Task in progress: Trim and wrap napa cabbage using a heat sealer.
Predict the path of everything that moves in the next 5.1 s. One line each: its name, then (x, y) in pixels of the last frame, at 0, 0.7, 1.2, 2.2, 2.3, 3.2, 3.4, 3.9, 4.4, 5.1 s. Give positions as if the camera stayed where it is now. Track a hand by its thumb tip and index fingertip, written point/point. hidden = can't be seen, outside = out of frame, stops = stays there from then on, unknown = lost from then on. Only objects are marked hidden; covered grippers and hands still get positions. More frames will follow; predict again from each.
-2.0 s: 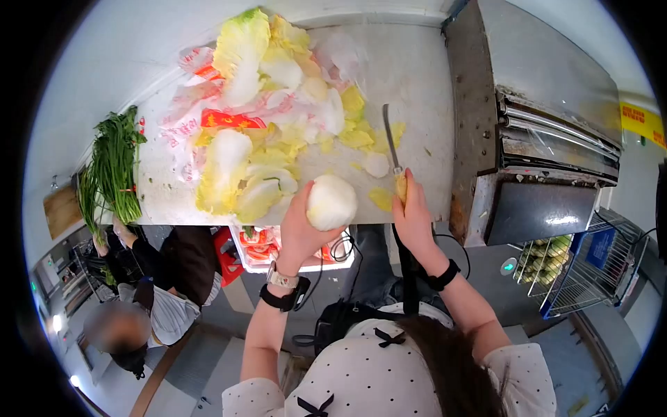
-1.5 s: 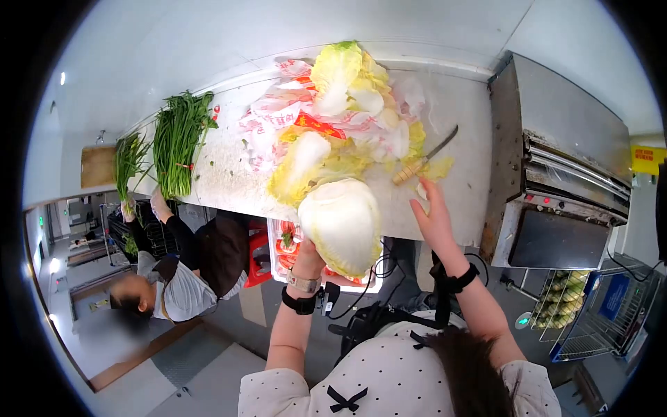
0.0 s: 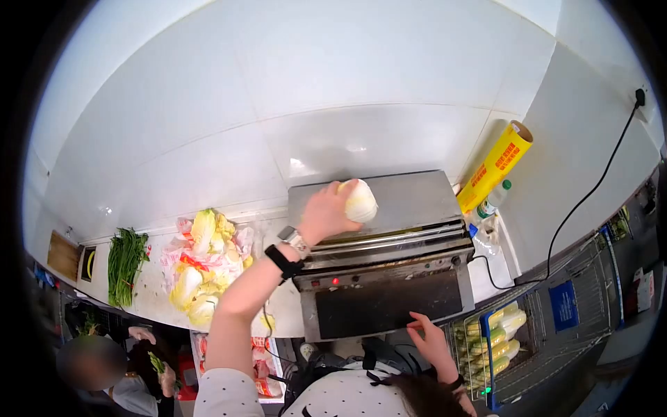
sheet of clear cling film: hidden hidden hidden (366, 253) (367, 254) (369, 251) (367, 250) (369, 280) (369, 265) (361, 185)
left hand: (357, 222)/(356, 180) (358, 192)/(357, 171) (234, 248)/(231, 233) (319, 257)/(312, 259) (316, 255)/(310, 255) (319, 254)/(312, 255) (313, 251)/(309, 252) (303, 292)/(303, 298) (293, 277)/(286, 292) (331, 167)/(337, 170)
right hand: (411, 330)/(412, 314) (444, 272)/(446, 267) (448, 249)/(449, 246) (420, 239)/(423, 240) (422, 237)/(425, 237) (423, 237)/(427, 235) (423, 237)/(428, 236) (439, 275)/(442, 278) (448, 261)/(454, 271) (398, 150)/(387, 148)

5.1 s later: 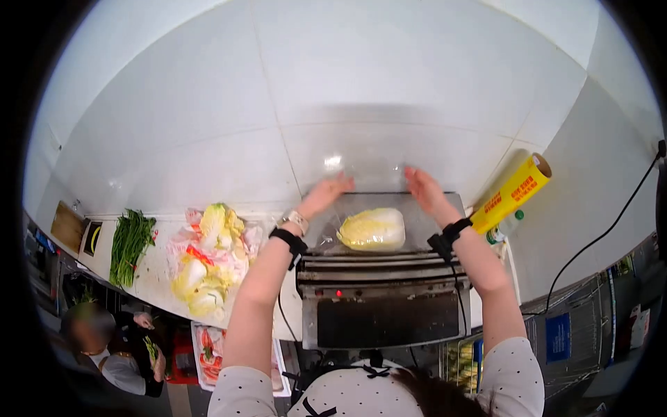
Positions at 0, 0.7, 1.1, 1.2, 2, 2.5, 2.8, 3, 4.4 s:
trimmed napa cabbage: (372, 229) (377, 230) (382, 282) (382, 300) (376, 375) (380, 367) (377, 361) (378, 360) (385, 350)
sheet of clear cling film: (375, 203) (376, 232) (383, 280) (382, 297) (374, 372) (367, 357) (363, 353) (367, 352) (375, 343)
left hand: (347, 183)/(353, 185) (360, 249)/(361, 220) (361, 304)/(368, 262) (361, 321)/(366, 282) (348, 389)/(366, 355) (293, 320)/(291, 309) (333, 351)/(334, 340) (341, 342)/(343, 329) (354, 329)/(349, 327)
right hand: (416, 171)/(406, 167) (390, 242)/(388, 210) (399, 302)/(402, 256) (397, 318)/(403, 276) (402, 339)/(390, 334) (385, 361)/(363, 355) (385, 348)/(360, 345) (384, 346)/(360, 345) (388, 335)/(369, 331)

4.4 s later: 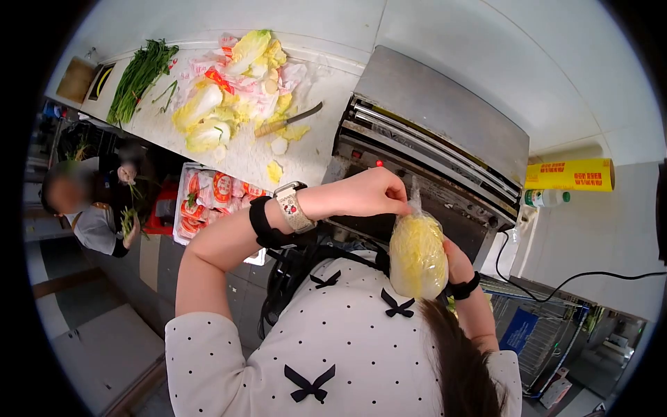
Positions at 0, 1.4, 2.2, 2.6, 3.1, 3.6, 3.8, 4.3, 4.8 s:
trimmed napa cabbage: (418, 255) (420, 256) (419, 258) (417, 261) (413, 268) (401, 269) (402, 272) (423, 279) (426, 274)
sheet of clear cling film: (417, 242) (417, 242) (410, 246) (406, 253) (407, 266) (383, 257) (386, 252) (423, 279) (426, 274)
left hand: (406, 214)/(397, 209) (394, 220)/(386, 204) (379, 211)/(374, 204) (378, 233)/(371, 228) (406, 252)/(394, 252) (373, 216)/(372, 219) (366, 185)/(368, 189) (444, 230)/(433, 241) (427, 235)/(430, 223)
right hand: (437, 238)/(406, 224) (444, 238)/(405, 226) (447, 254)/(402, 228) (443, 256)/(398, 232) (441, 266)/(397, 245) (397, 260)/(360, 239) (432, 286)/(384, 246) (448, 303)/(421, 251) (454, 291)/(434, 244)

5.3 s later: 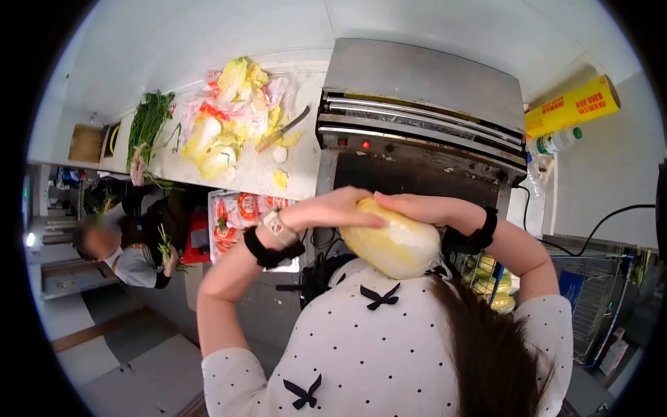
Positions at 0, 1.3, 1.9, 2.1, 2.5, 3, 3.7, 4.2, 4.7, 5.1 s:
trimmed napa cabbage: (392, 238) (208, 249) (212, 243) (218, 239) (240, 248) (245, 272) (271, 280) (266, 271) (311, 275) (459, 321)
sheet of clear cling film: (392, 238) (201, 254) (198, 245) (202, 238) (221, 245) (241, 258) (271, 280) (266, 271) (311, 275) (459, 321)
left hand: (381, 224)/(377, 213) (189, 279)/(213, 203) (190, 270)/(218, 204) (193, 264)/(227, 202) (222, 278)/(244, 212) (233, 298)/(247, 241) (238, 311)/(265, 243) (260, 281)/(278, 243) (341, 256)/(351, 260) (477, 281)/(461, 304)
right hand: (375, 199)/(372, 224) (200, 258)/(199, 253) (186, 246)/(189, 238) (189, 221)/(197, 212) (206, 216)/(211, 209) (220, 195)/(226, 194) (241, 236)/(254, 224) (273, 244)/(267, 237) (326, 315)/(321, 261) (457, 352)/(492, 317)

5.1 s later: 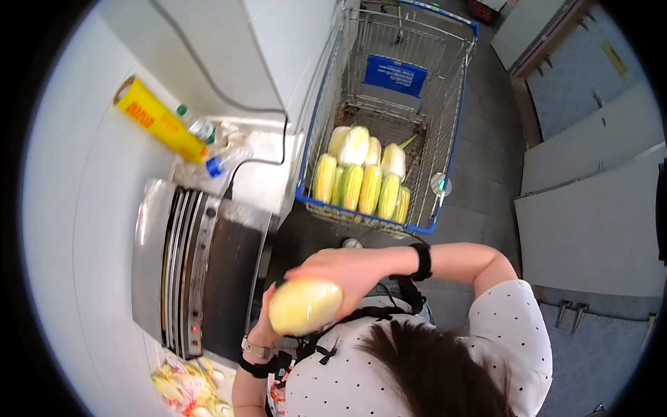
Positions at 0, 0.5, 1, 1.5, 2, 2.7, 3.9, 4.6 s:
trimmed napa cabbage: (304, 305) (404, 144) (412, 170) hidden hidden hidden hidden hidden
sheet of clear cling film: (304, 305) (404, 144) (412, 170) hidden hidden hidden hidden hidden
cabbage in red-printed white wrapper: hidden hidden hidden hidden hidden (322, 389) outside outside
left hand: (269, 279)/(309, 283) (243, 239)/(252, 236) (214, 311)/(219, 306) outside outside (320, 385)/(330, 389) outside outside
right hand: (339, 313)/(292, 277) (400, 140)/(416, 145) (405, 171)/(417, 170) (273, 275)/(271, 272) (238, 387)/(238, 383) (291, 387)/(290, 382) outside outside

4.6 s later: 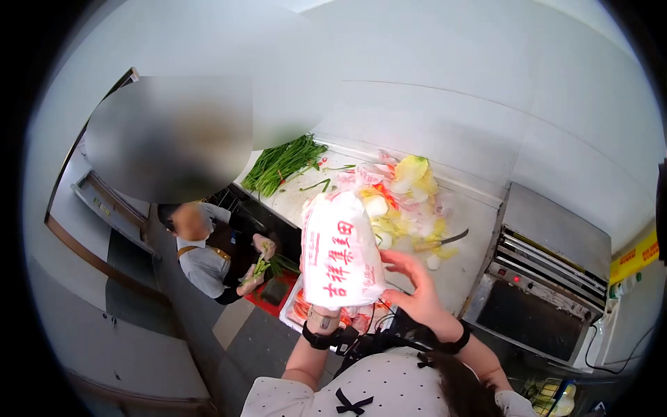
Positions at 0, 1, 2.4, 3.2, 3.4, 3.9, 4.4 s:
cabbage in red-printed white wrapper: (341, 250) (317, 276) (327, 277) (338, 271) (344, 276) (367, 263) (407, 286)
small red-orange sticker: hidden (341, 302) (408, 383) (417, 279) (417, 279) (417, 279) hidden
left hand: (327, 261)/(339, 239) (339, 284)/(352, 261) (335, 277)/(361, 259) (311, 276)/(322, 262) (319, 282)/(331, 270) (347, 273)/(356, 263) (372, 282)/(364, 262)
right hand: (381, 293)/(387, 253) (340, 315)/(347, 293) (410, 366)/(405, 374) (370, 277)/(370, 273) (376, 277)/(370, 279) (341, 305)/(338, 281) (411, 284)/(407, 270)

